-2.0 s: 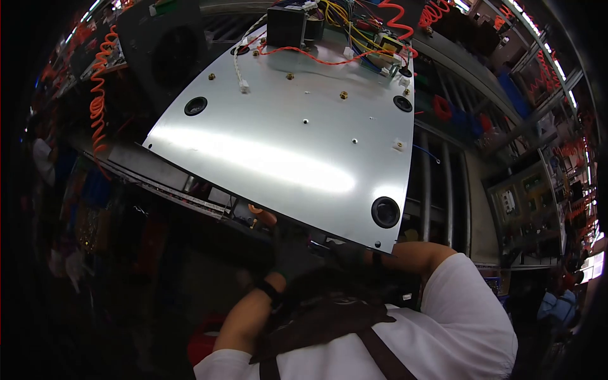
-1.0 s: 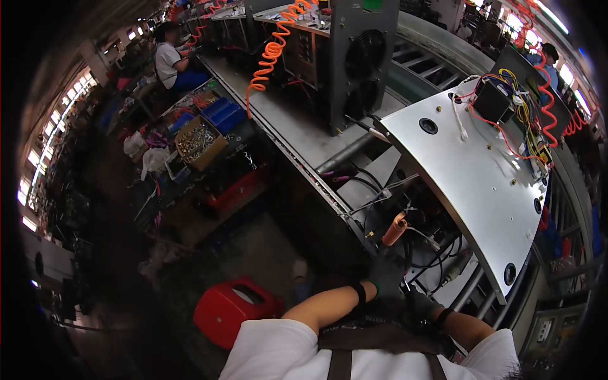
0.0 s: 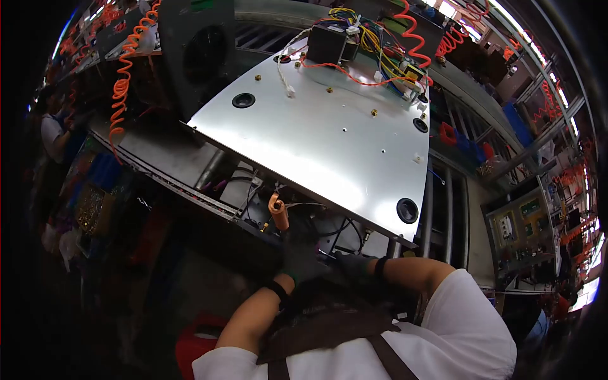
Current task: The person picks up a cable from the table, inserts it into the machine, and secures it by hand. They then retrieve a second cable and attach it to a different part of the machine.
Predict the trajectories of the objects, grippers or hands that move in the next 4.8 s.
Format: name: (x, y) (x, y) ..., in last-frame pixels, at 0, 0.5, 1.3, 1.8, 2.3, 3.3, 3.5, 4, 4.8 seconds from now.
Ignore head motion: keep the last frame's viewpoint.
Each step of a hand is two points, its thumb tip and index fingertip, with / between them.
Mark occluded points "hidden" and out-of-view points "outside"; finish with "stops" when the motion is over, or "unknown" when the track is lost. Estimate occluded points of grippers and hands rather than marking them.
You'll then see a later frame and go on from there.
left hand: (329, 267)/(313, 235) (327, 269)/(317, 236) (327, 271)/(313, 241) (331, 270)/(315, 240) (327, 268)/(314, 239) (328, 266)/(317, 233) (327, 268)/(316, 237) (265, 258)/(264, 245) (244, 231)/(243, 214)
right hand: (336, 271)/(336, 258) (329, 273)/(334, 260) (334, 268)/(334, 262) (333, 276)/(333, 259) (328, 275)/(330, 255) (327, 276)/(331, 255) (327, 272)/(333, 255) (328, 273)/(333, 260) (309, 229)/(317, 218)

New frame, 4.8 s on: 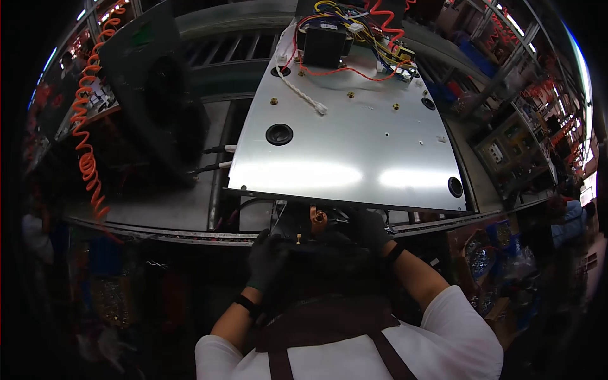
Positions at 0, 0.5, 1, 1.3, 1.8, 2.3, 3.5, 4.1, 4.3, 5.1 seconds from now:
small steel wrench: hidden hidden hidden hidden hidden (229, 287) (116, 290) stops
pair of black cables with purple ends: (255, 201) (255, 201) (254, 193) (259, 181) (260, 176) (252, 179) stops
left hand: (284, 251)/(275, 236) (251, 234)/(246, 226) (240, 199)/(236, 193) (243, 172)/(242, 171) (254, 185)/(252, 179) (227, 289)/(241, 290) (120, 315)/(118, 314) (115, 301)/(113, 299) (119, 301)/(117, 297) outside
right hand: (345, 224)/(347, 211) (337, 224)/(340, 215) (363, 280)/(364, 279) (350, 288)/(353, 284) (311, 277)/(312, 270) (242, 319)/(225, 309) (219, 297)/(218, 292) (217, 301)/(215, 297) (218, 300)/(216, 296) (199, 296)/(198, 292)

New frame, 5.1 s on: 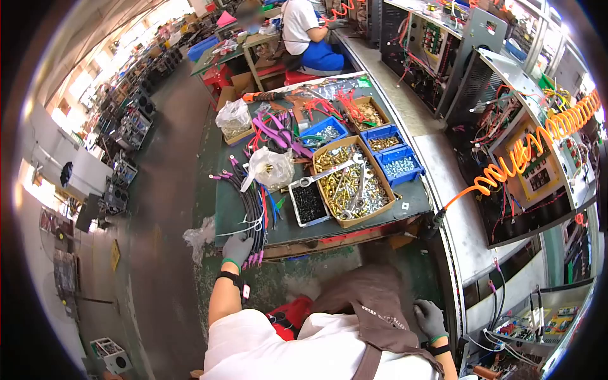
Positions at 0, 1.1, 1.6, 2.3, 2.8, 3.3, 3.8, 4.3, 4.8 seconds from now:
pair of black cables with purple ends: (253, 218) (261, 252) (305, 295) (321, 340) outside outside outside outside outside
left hand: (248, 239)/(241, 238) (272, 256)/(273, 259) (308, 283)/(307, 279) (269, 249)/(248, 235) (459, 263)/(459, 253) unknown
right hand: (417, 308)/(417, 303) (407, 313)/(407, 308) (398, 340)/(401, 324) (343, 349)/(342, 339) (447, 362)/(443, 353) unknown

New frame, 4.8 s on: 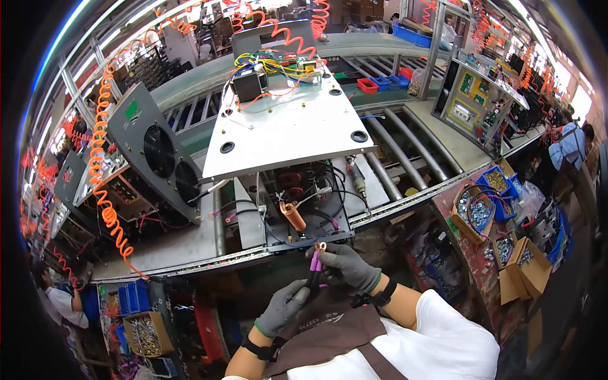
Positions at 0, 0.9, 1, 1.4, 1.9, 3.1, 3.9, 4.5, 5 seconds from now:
pair of black cables with purple ends: (310, 285) (275, 267) (259, 259) (223, 210) (242, 179) (249, 183) (256, 185) (248, 175) (250, 177)
left hand: (309, 291)/(313, 283) (238, 259)/(241, 250) (231, 242)/(234, 235) (219, 180)/(219, 176) (239, 200)/(243, 201) (243, 204)/(250, 208) (252, 209)/(257, 210) (254, 203)/(256, 207) (262, 199)/(262, 203)
right hand: (321, 253)/(310, 255) (344, 258)/(338, 252) (317, 263)/(312, 258) (243, 235)/(243, 228) (249, 218)/(248, 220) (252, 232)/(253, 231) (257, 236)/(260, 236) (254, 234)/(256, 232) (267, 230)/(271, 231)

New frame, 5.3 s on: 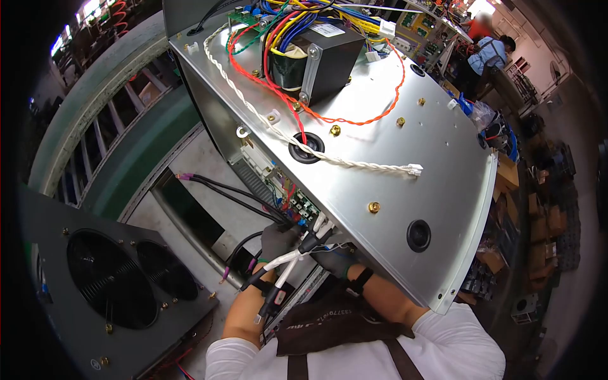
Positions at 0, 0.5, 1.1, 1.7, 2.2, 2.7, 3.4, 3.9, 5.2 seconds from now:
left hand: (297, 226)/(294, 229) (302, 226)/(296, 232) (304, 234)/(296, 232) (303, 232)/(297, 239) (291, 228)/(293, 227) (298, 228)/(294, 234) (298, 227)/(297, 233) (299, 232)/(293, 236) (266, 203)/(262, 209)
right hand: (315, 252)/(320, 249) (313, 251)/(317, 247) (311, 244)/(314, 240) (309, 249)/(312, 244) (311, 247)/(315, 245) (309, 246)/(313, 239) (307, 248)/(313, 241) (305, 248)/(308, 243) (308, 245)/(306, 240)

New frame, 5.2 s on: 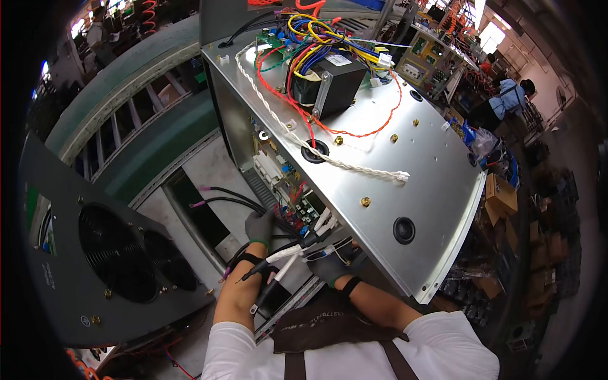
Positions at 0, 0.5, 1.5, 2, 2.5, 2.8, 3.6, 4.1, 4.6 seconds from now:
pair of black cables with purple ends: (252, 206) (264, 200) (269, 204) (266, 206) (267, 202) (270, 206) (268, 210) stops
left hand: (272, 210)/(267, 216) (278, 216)/(271, 214) (286, 225)/(283, 218) (281, 217)/(277, 219) (287, 219)/(281, 221) (290, 223)/(283, 224) (330, 274)/(328, 262) (326, 269)/(326, 262) (333, 266)/(327, 258)
right hand: (307, 254)/(306, 250) (310, 256)/(310, 253) (317, 266)/(313, 259) (323, 270)/(321, 260) (329, 282)/(325, 266) (328, 275)/(324, 265) (337, 276)/(337, 270) (339, 276)/(331, 265) (345, 264)/(340, 262)

